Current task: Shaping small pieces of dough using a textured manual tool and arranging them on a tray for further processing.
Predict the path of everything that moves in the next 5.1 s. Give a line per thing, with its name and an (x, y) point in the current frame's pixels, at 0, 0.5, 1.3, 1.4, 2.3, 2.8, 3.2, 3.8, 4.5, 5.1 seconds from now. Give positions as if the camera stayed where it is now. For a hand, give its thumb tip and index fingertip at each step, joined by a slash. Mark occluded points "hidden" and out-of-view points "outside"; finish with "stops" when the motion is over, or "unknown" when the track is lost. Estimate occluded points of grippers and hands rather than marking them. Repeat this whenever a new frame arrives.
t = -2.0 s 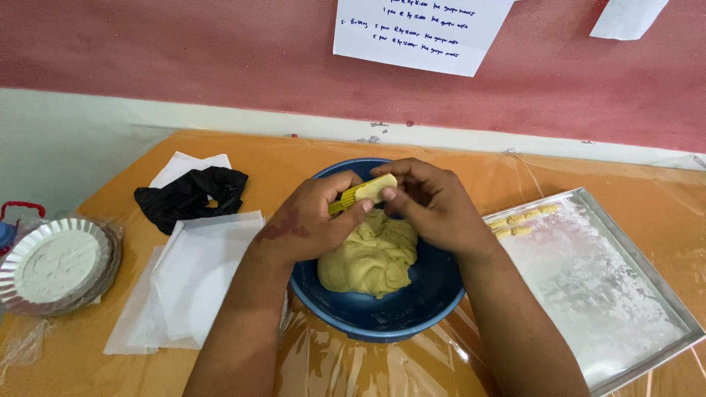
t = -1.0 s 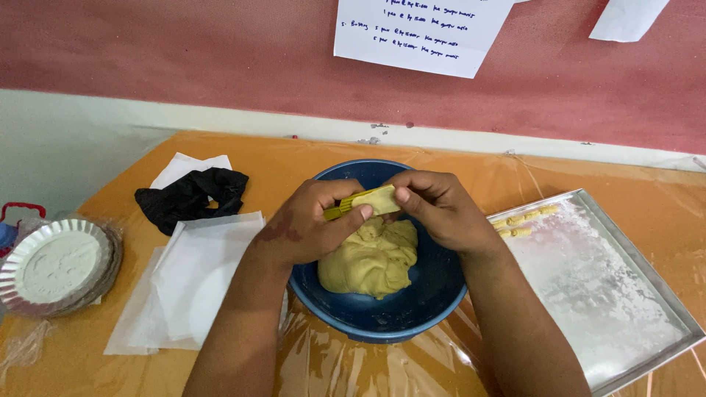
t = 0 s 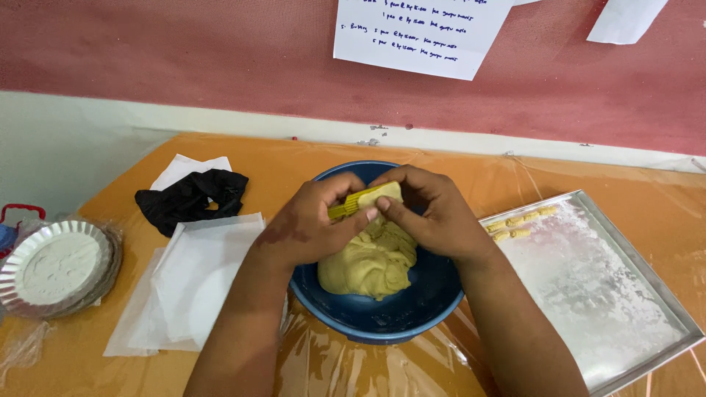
yellow ridged plastic dough paddle: (351, 204) (376, 174) (372, 180) (372, 180) (373, 187) (371, 186) (373, 190) (377, 187) (372, 192) (371, 192)
small piece of dough: (379, 196) (377, 197) (369, 208) (369, 209) (371, 217) (374, 216) (373, 220) (374, 214) (372, 221) (374, 222)
left hand: (367, 214)/(367, 207) (373, 212)/(368, 175) (366, 209)/(364, 202) (368, 207)/(364, 201) (370, 209)/(371, 203) (368, 205)/(372, 209) (367, 213)/(367, 210) (379, 227)/(370, 220) (366, 205)/(365, 209) (370, 207)/(366, 215)

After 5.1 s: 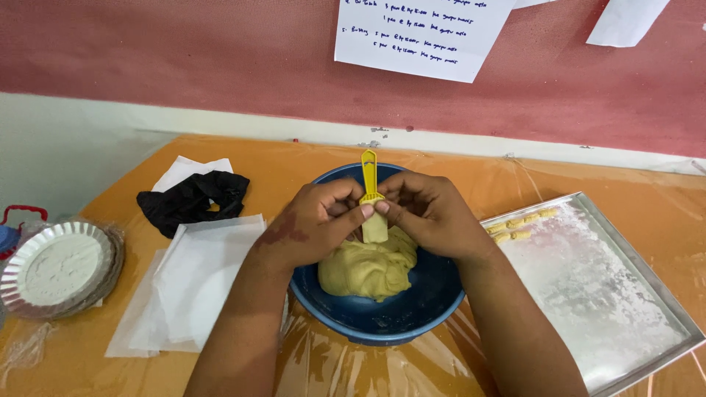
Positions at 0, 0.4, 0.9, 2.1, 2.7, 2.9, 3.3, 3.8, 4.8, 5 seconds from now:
yellow ridged plastic dough paddle: (372, 194) (371, 197) (373, 196) (369, 185) (371, 163) (371, 164) (373, 176) (371, 191) (372, 180) (372, 176)
small piece of dough: (374, 224) (374, 227) (375, 228) (372, 213) (370, 190) (370, 190) (372, 201) (371, 218) (373, 205) (373, 202)

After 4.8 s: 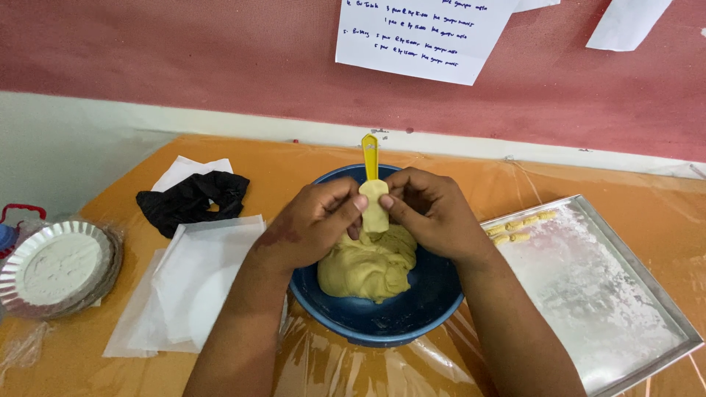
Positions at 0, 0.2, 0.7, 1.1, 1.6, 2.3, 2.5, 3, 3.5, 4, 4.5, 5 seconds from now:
yellow ridged plastic dough paddle: (373, 181) (373, 178) (368, 166) (365, 173) (365, 188) (373, 176) (372, 176) (366, 186) (373, 196) (373, 200) (382, 192) (373, 167)
small piece of dough: (374, 206) (374, 203) (370, 191) (368, 196) (366, 215) (373, 200) (374, 199) (370, 209) (375, 226) (376, 230) (381, 219) (374, 192)
left hand: (365, 199)/(363, 221) (365, 203)/(358, 226) (371, 203)/(362, 224) (370, 201)/(358, 224) (365, 204)/(357, 222) (375, 211)/(369, 225) (372, 204)/(366, 224) (363, 202)/(360, 217) (365, 206)/(363, 227) (362, 206)/(364, 226) (371, 219)/(361, 235) (369, 214)/(355, 235)
right hand: (381, 197)/(373, 194) (385, 194)/(374, 191) (378, 204)/(374, 201) (379, 211)/(374, 208) (375, 211)/(371, 211) (379, 204)/(375, 200) (382, 200)/(375, 198) (372, 213)/(373, 203) (383, 202)/(376, 203) (384, 201)/(377, 209) (388, 189)/(387, 205) (381, 199)/(383, 206)

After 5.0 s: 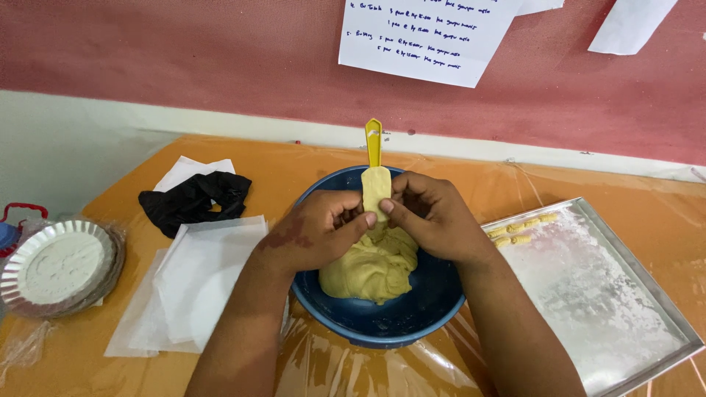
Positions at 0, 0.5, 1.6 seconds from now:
yellow ridged plastic dough paddle: (375, 168) (381, 157) (358, 190)
small piece of dough: (376, 193) (380, 185) (373, 212)
left hand: (371, 214)/(357, 236) (367, 217)/(361, 233) (360, 192)/(365, 188)
right hand: (383, 200)/(385, 206) (386, 199)/(382, 198) (380, 217)/(379, 214)

